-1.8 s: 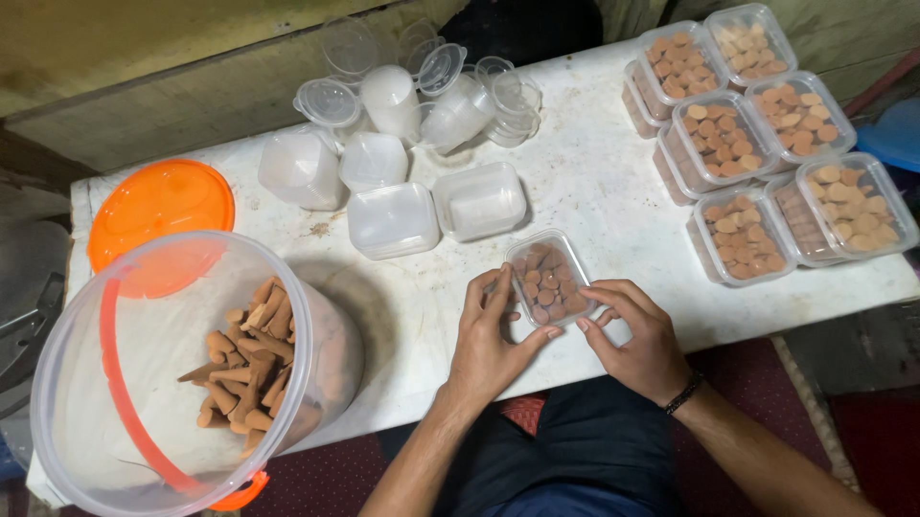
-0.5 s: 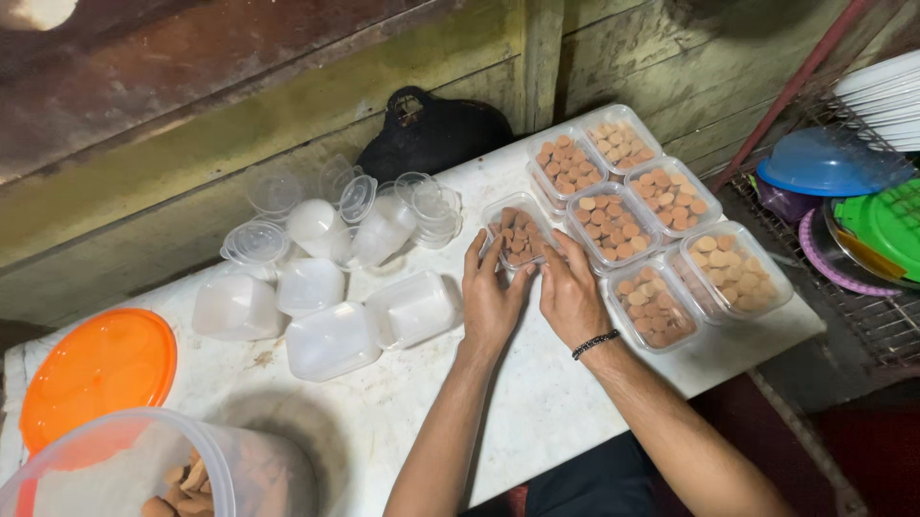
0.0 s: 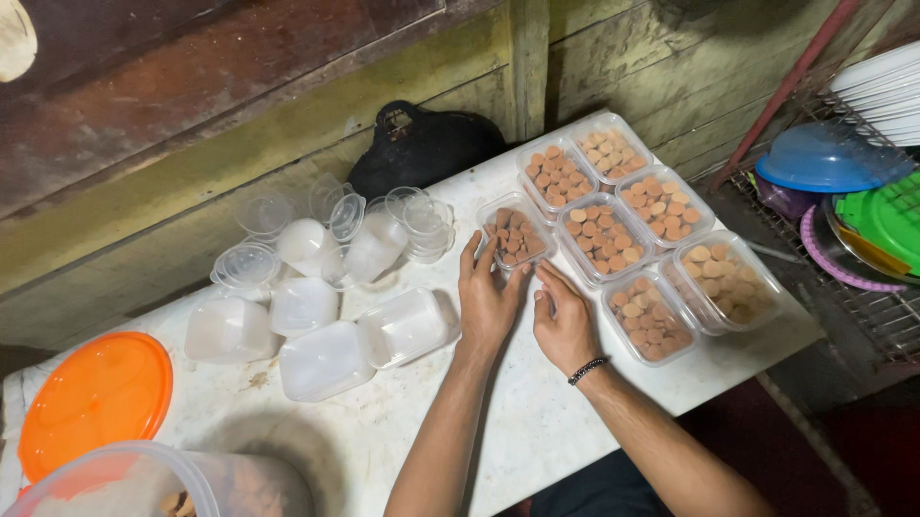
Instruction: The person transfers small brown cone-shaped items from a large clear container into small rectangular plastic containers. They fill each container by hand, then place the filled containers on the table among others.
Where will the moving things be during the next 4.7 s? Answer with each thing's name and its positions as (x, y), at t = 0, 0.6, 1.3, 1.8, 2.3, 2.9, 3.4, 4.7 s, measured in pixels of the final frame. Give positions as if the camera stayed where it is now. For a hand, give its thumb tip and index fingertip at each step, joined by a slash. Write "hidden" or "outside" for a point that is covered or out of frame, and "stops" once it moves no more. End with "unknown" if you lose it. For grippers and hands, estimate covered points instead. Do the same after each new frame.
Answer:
small clear container filled with brown cones: (513, 236) (508, 218) stops
left hand: (528, 266)/(494, 236) (522, 246)/(488, 219) (522, 246)/(485, 213) (526, 245)/(481, 207) (522, 248)/(476, 211) (523, 263)/(471, 225) (411, 382)/(379, 362) (398, 371)/(323, 334)
right hand: (538, 291)/(537, 264) (534, 276)/(530, 249) (534, 277)/(529, 249) (534, 277)/(530, 250) (533, 278)/(527, 249) (536, 276)/(528, 252) (499, 300)/(489, 294) (418, 360)/(407, 330)

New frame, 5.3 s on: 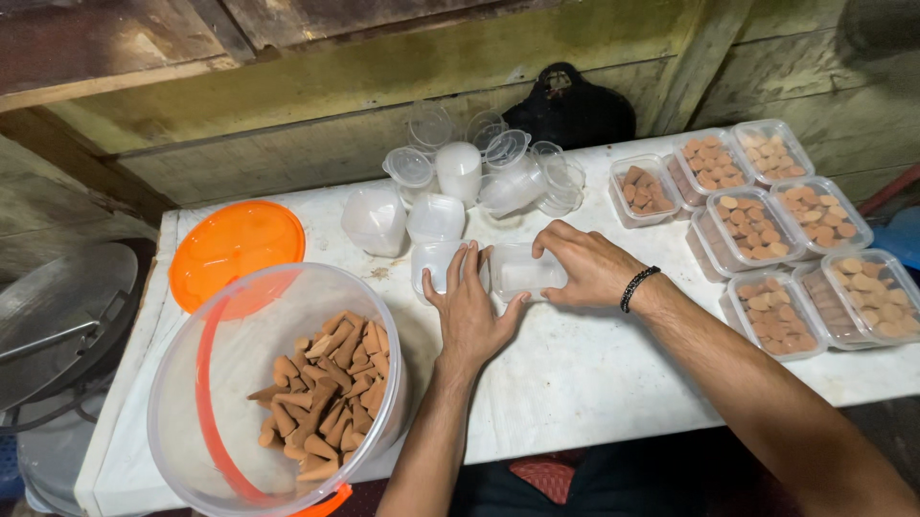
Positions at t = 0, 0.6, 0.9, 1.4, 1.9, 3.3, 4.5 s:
small clear rectangular container: (528, 269) (529, 269) (531, 270) (532, 274) (530, 274) (551, 379) (565, 381)
left hand: (526, 295)/(474, 245) (528, 297)/(480, 247) (528, 297)/(481, 249) (531, 303)/(476, 243) (530, 303)/(474, 242) (529, 297)/(481, 246) (530, 373)/(517, 325)
right hand: (549, 298)/(541, 262) (538, 256)/(531, 240) (534, 243)/(534, 246) (527, 245)/(531, 249) (543, 298)/(546, 297) (567, 404)/(569, 414) (536, 277)/(533, 263)

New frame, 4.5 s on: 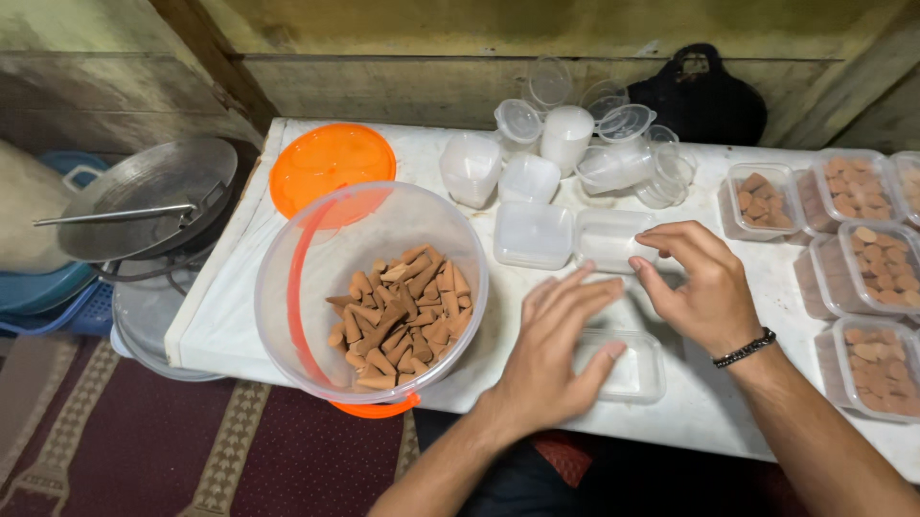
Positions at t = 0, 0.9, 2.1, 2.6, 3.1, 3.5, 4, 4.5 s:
small clear rectangular container: (620, 365) (620, 365) (620, 365) (620, 365) (620, 365) (597, 366) stops
small brown cone: hidden hidden hidden (577, 351) (634, 345) (590, 355) (586, 351) (583, 347)
left hand: (618, 345)/(618, 295) (336, 306)/(349, 301) (357, 285)/(367, 284) (567, 359)/(571, 345) (633, 353)/(628, 342) (590, 415)/(578, 304) (582, 398)/(573, 304) (589, 403)/(576, 303)
right hand: (636, 257)/(637, 242) (387, 267)/(375, 257) (396, 264)/(385, 250) (613, 326)/(603, 301) (647, 353)/(637, 344) (601, 361)/(599, 357) (588, 355)/(582, 347) (596, 352)/(590, 344)

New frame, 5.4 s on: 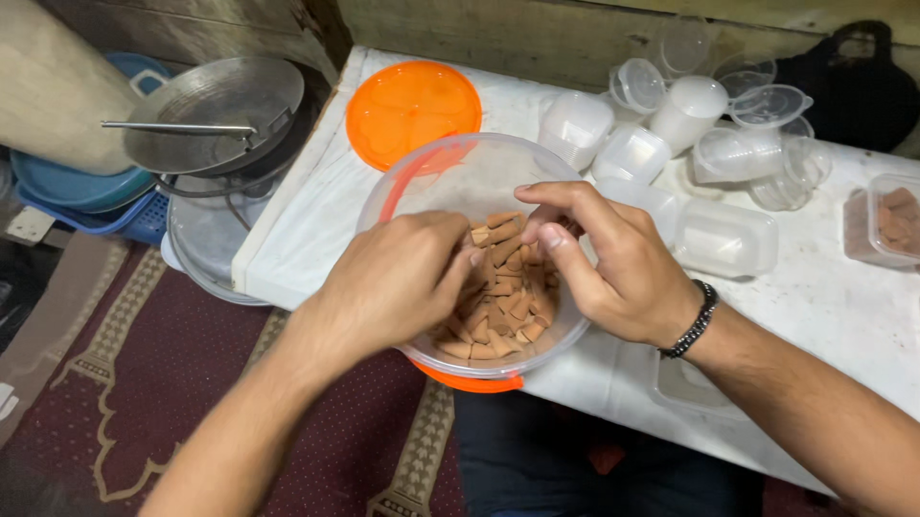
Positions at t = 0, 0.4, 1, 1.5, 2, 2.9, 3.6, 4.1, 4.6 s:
small clear rectangular container: (696, 382) (696, 382) (696, 382) (696, 382) (696, 382) (696, 382) (669, 372) (674, 372) (677, 373)
small brown cone: hidden hidden hidden hidden hidden (759, 370) (698, 361) (689, 358) (680, 354)
left hand: (471, 253)/(448, 266) (440, 253)/(445, 251) (463, 260)/(475, 243) (456, 256)/(467, 244) (457, 248)/(464, 227) (746, 375)/(746, 378) (659, 398)/(680, 306) stops
right hand: (549, 229)/(525, 195) (514, 238)/(498, 201) (514, 243)/(494, 206) (514, 240)/(496, 207) (522, 232)/(501, 201) (756, 381)/(758, 371) (703, 365)/(708, 367) (688, 359)/(699, 362) (689, 356)/(695, 359)

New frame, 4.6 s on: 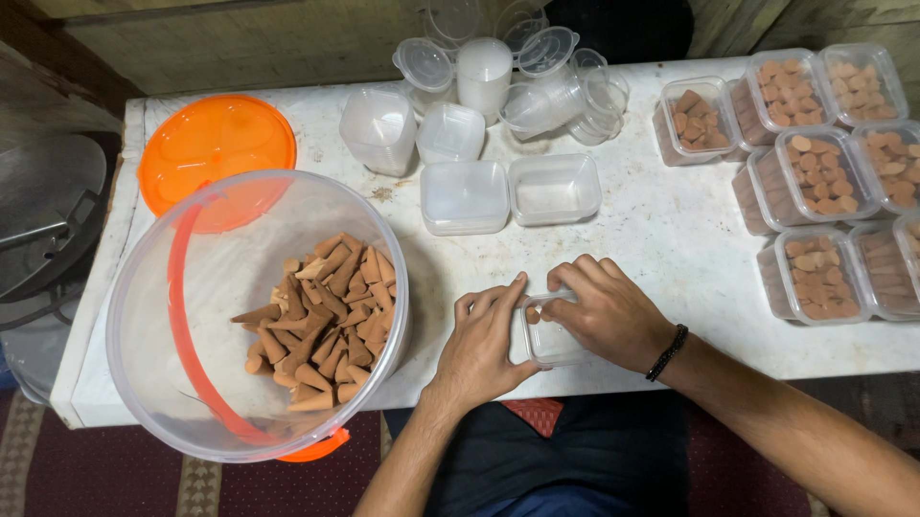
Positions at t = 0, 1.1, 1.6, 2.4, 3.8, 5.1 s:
small brown cone: hidden hidden hidden hidden (313, 313) (566, 310)
left hand: (540, 363)/(523, 275) (499, 507)/(502, 437) (239, 342)/(217, 347) (258, 369)/(275, 341) (274, 330)/(265, 286) (553, 372)/(539, 279)
right hand: (554, 314)/(560, 314) (508, 326)/(518, 319) (271, 302)/(270, 293) (269, 287)/(263, 281) (383, 278)/(375, 256) (576, 312)/(577, 310)

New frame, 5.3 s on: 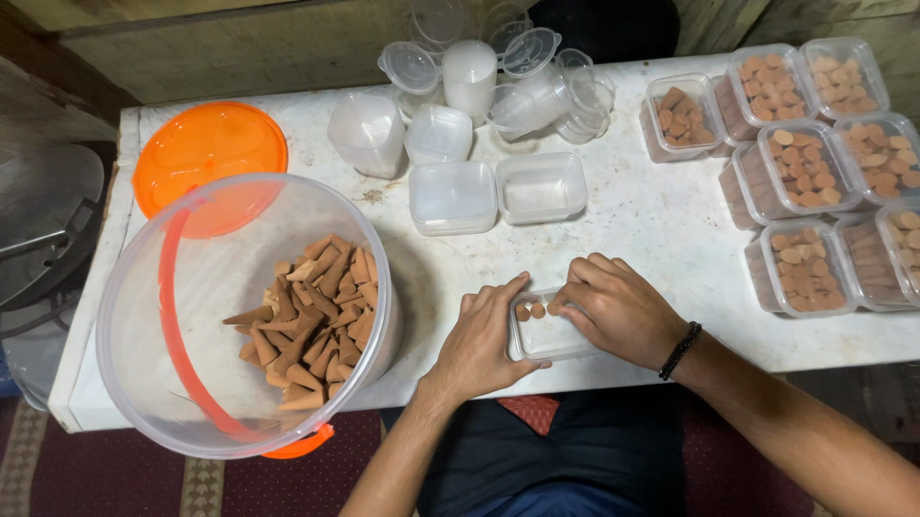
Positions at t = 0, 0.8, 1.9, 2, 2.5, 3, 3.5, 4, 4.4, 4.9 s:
small clear rectangular container: (552, 325) (552, 326) (534, 348) stops
left hand: (541, 364)/(527, 275) (540, 363)/(528, 275) (269, 465)/(282, 455) (202, 393)/(215, 391) (312, 372)/(310, 384) (336, 381)/(359, 337) (337, 370)/(359, 368) (362, 376)/(361, 364) (356, 352)/(382, 344) (350, 358)/(381, 324)
right hand: (564, 311)/(565, 310) (567, 315)/(565, 306) (374, 294)/(353, 289) (322, 291)/(302, 289) (273, 283)/(254, 276) (275, 292)/(255, 282) stops

